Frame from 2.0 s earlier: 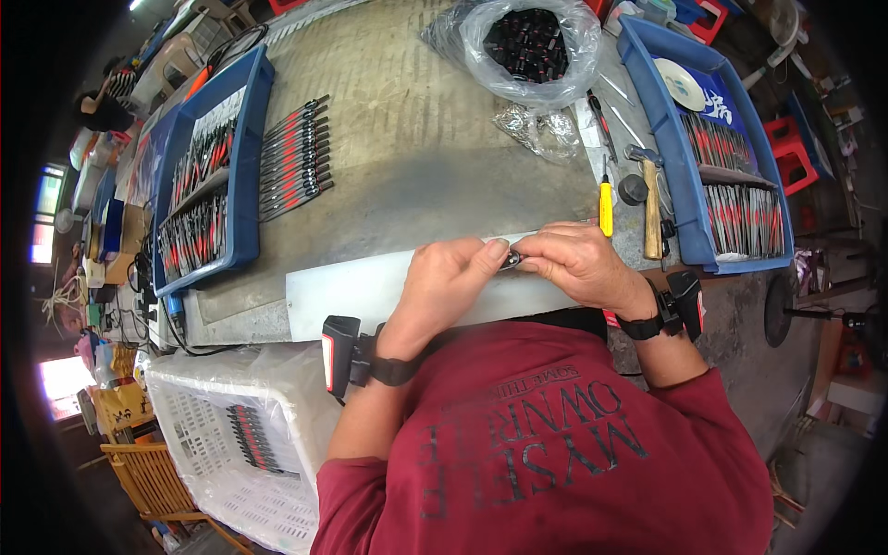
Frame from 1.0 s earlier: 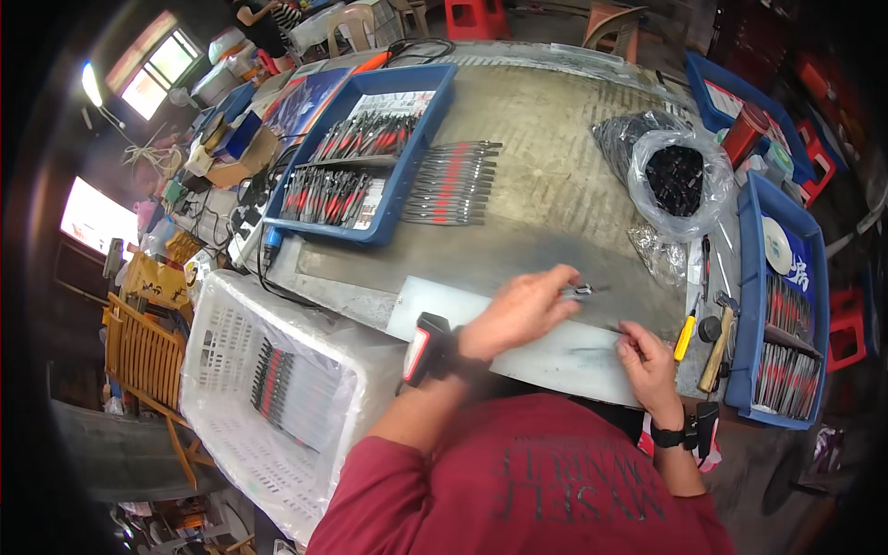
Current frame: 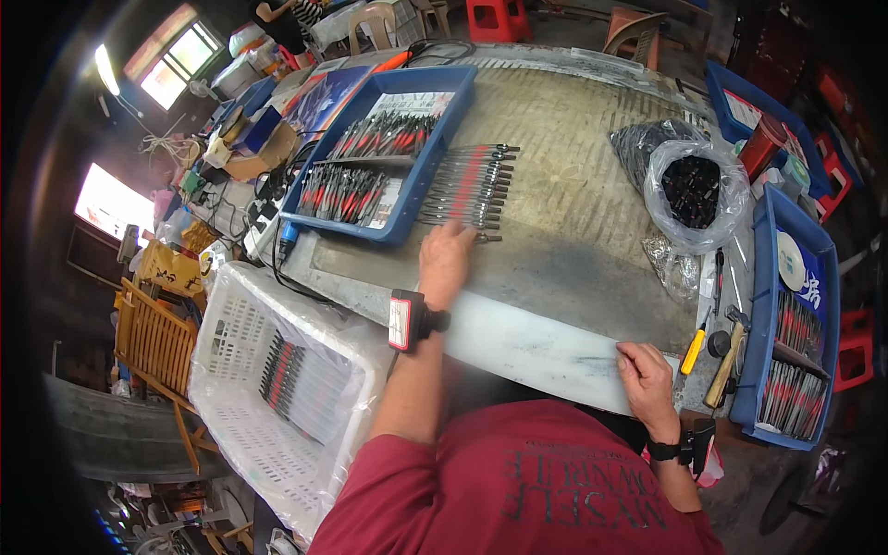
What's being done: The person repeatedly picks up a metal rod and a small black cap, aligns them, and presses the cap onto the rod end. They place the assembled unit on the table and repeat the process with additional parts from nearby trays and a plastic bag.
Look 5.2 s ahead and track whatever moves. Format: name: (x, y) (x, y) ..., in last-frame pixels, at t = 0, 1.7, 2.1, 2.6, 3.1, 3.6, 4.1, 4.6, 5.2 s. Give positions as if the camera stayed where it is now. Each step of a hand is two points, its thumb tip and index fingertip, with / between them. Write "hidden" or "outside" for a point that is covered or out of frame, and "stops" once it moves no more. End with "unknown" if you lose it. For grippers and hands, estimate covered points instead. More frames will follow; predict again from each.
steel rod with red grip: hidden hidden hidden hidden hidden hidden (398, 199) (410, 120) (635, 303)
left hand: (469, 244)/(472, 232) (389, 183)/(386, 181) (391, 201)/(391, 203) (401, 197)/(400, 199) (396, 187)/(390, 186) (377, 190)/(375, 193) (398, 194)/(391, 188) (408, 110)/(411, 124) (644, 269)/(646, 270)
right hand: (621, 361)/(622, 349) (624, 360)/(623, 349) (624, 359)/(624, 349) (627, 359)/(624, 349) (627, 357)/(627, 348) (627, 357)/(627, 349) (627, 357)/(626, 349) (626, 356)/(626, 348) (636, 350)/(626, 338)

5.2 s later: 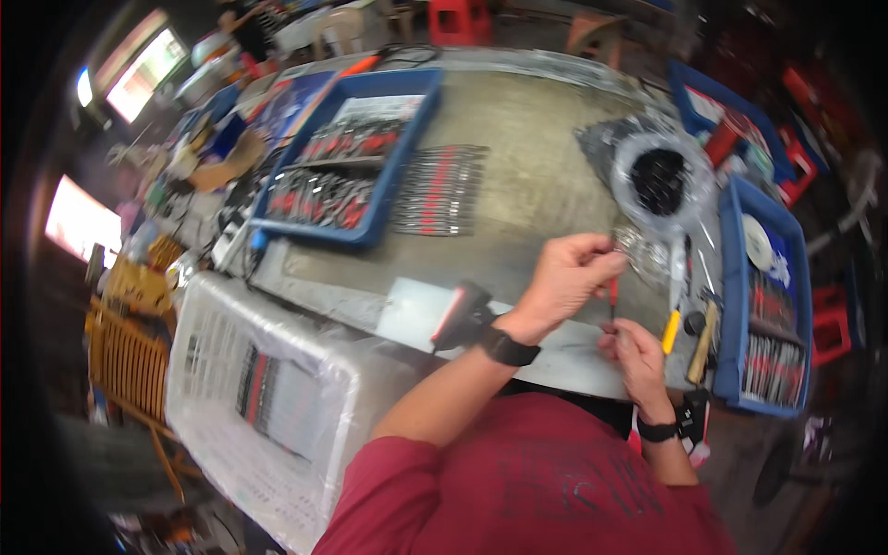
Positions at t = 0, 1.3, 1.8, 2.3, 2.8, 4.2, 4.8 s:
steel rod with red grip: (612, 289) (608, 333) (593, 312) (584, 310) (597, 333) (608, 345) (601, 346)
steel rod with red grip: hidden hidden hidden (741, 355) (729, 342) (610, 348) (602, 349)
left hand: (620, 255)/(621, 256) (599, 335)/(606, 328) (590, 317)/(592, 308) (580, 317)/(578, 308) (600, 323)/(605, 315) (616, 330)/(620, 325) (612, 333)/(609, 338)
right hand: (616, 334)/(604, 325) (652, 348)/(655, 349) (739, 364)/(741, 364) (746, 363)/(745, 358) (725, 344)/(728, 348) (608, 352)/(604, 344) (603, 352)/(597, 345)

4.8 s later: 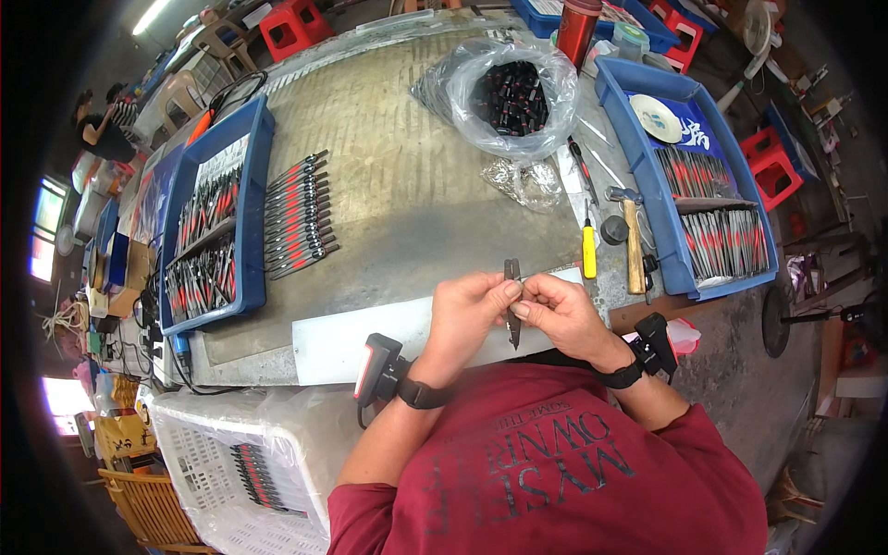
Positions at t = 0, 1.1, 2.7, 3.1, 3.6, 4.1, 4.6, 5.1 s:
steel rod with red grip: (512, 302) (518, 292) (488, 282) (488, 279) (504, 290) (501, 296) (508, 307) (511, 314)
steel rod with red grip: (515, 305) (521, 291) (493, 280) (492, 279) (507, 291) (504, 298) (509, 309) (513, 316)
small black cap: hidden hidden (520, 112) (536, 182) (538, 270) (534, 285) (533, 297) (529, 308)
left hand: (516, 286)/(517, 290) (522, 303)/(516, 291) (491, 291)/(480, 287) (489, 289)/(481, 281) (505, 305)/(498, 288) (502, 311)/(497, 294) (507, 318)/(500, 305) (514, 323)/(511, 305)
right hand: (517, 308)/(508, 302) (528, 280)/(533, 284) (519, 111)/(529, 114) (543, 170)/(535, 156) (554, 269)/(553, 253) (552, 288)/(552, 275) (551, 298)/(546, 294) (543, 313)/(537, 293)

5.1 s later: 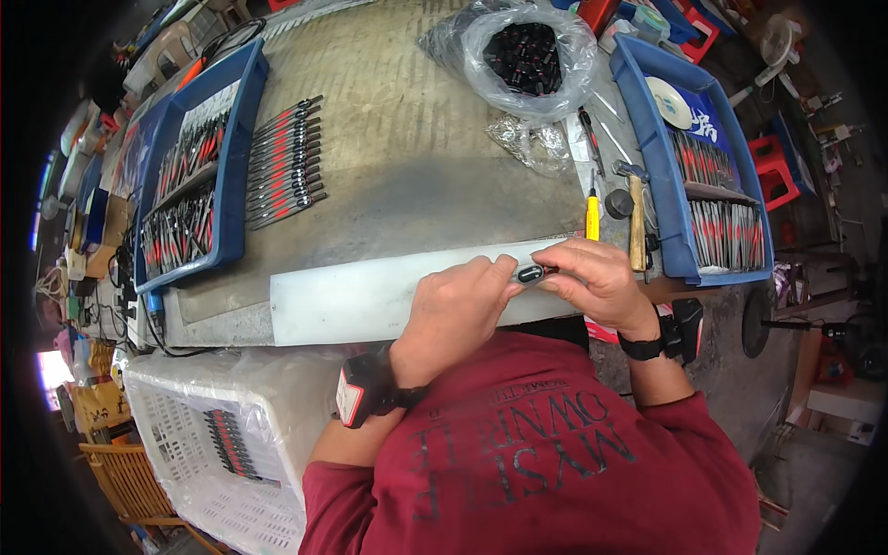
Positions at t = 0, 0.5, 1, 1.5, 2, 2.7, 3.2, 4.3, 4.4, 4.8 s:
steel rod with red grip: (511, 279) (512, 282) (513, 276) (513, 269) (492, 254) stops
steel rod with red grip: (512, 280) (514, 283) (514, 278) (514, 271) (494, 256) stops
small black cap: (530, 273) (530, 278) (530, 271) (528, 265) (502, 250) stops
small metal spring clip: hidden hidden hidden hidden hidden hidden hidden (546, 145) (544, 153) (515, 245)
left hand: (513, 288)/(512, 269) (512, 291)/(511, 273) (510, 289)/(510, 268) (515, 282)/(504, 269) (493, 264)/(484, 256) (491, 267)/(480, 262) (491, 268)/(478, 265) (495, 267)/(483, 259) stops
right hand: (544, 280)/(540, 258) (538, 284)/(542, 270) (540, 276)/(540, 260) (539, 270)/(538, 251) (571, 203)/(568, 192) (536, 148)/(536, 143) (541, 149)/(541, 148) (546, 145)/(552, 144) (546, 157)/(553, 158) (520, 245)/(524, 241)

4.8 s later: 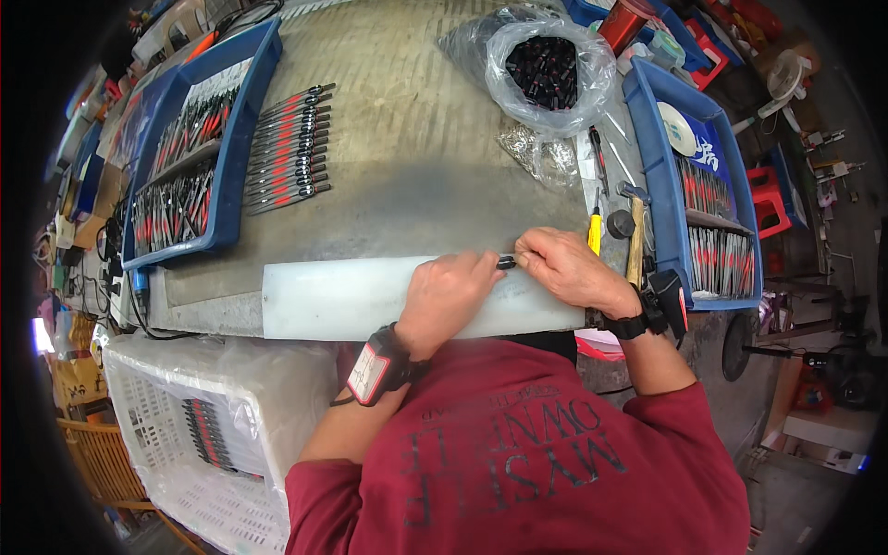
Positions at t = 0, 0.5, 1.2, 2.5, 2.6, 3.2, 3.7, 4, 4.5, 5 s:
small metal spring clip: (516, 255) (508, 255) (504, 257) (534, 242) (532, 244) (518, 254) (517, 254) (513, 258) (510, 258) hidden
right hand: (522, 256)/(526, 252) (520, 254)/(526, 255) (513, 262)/(520, 259) (536, 229)/(533, 230) (532, 237)/(530, 238) (521, 254)/(522, 250) (530, 261)/(529, 257) (523, 266)/(526, 264) (520, 267)/(524, 262) (513, 264)/(512, 254)

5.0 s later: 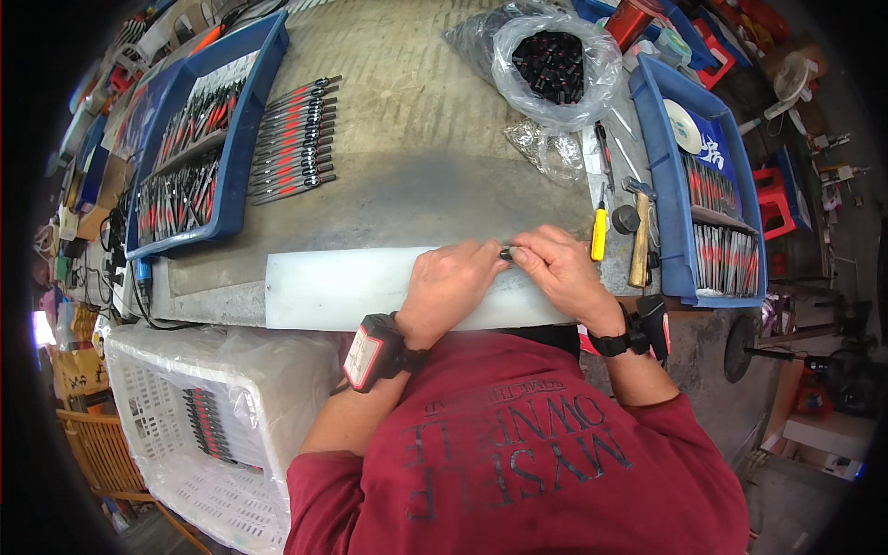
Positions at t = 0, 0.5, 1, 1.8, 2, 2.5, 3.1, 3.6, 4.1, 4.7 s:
steel rod with red grip: (497, 255) (506, 256) (510, 254) (509, 255) (507, 254) (522, 276) (519, 278) (518, 287) (510, 267) (516, 279)
steel rod with red grip: (498, 257) (507, 258) (511, 255) (510, 256) (508, 255) (523, 278) (521, 280) (520, 288) (512, 269) (517, 281)
small black cap: (506, 254) (516, 254) (520, 251) (518, 252) (520, 252) (530, 275) hidden hidden (518, 265) hidden
left hand: (503, 267)/(485, 261) (505, 271)/(497, 255) (512, 267)/(499, 259) (511, 269)/(501, 253) (513, 264)/(503, 246) (523, 268)/(495, 280) (519, 274)/(490, 283) (516, 281)/(483, 286) (514, 250)/(490, 271) (521, 272)/(487, 281)
right hand: (518, 257)/(517, 246) (522, 250)/(516, 251) (525, 243)/(520, 247) (526, 249)/(521, 248) (525, 242)/(515, 241) (532, 284)/(527, 268) (528, 283)/(531, 274) (524, 293)/(524, 279) (526, 276)/(529, 261) (524, 283)/(522, 273)

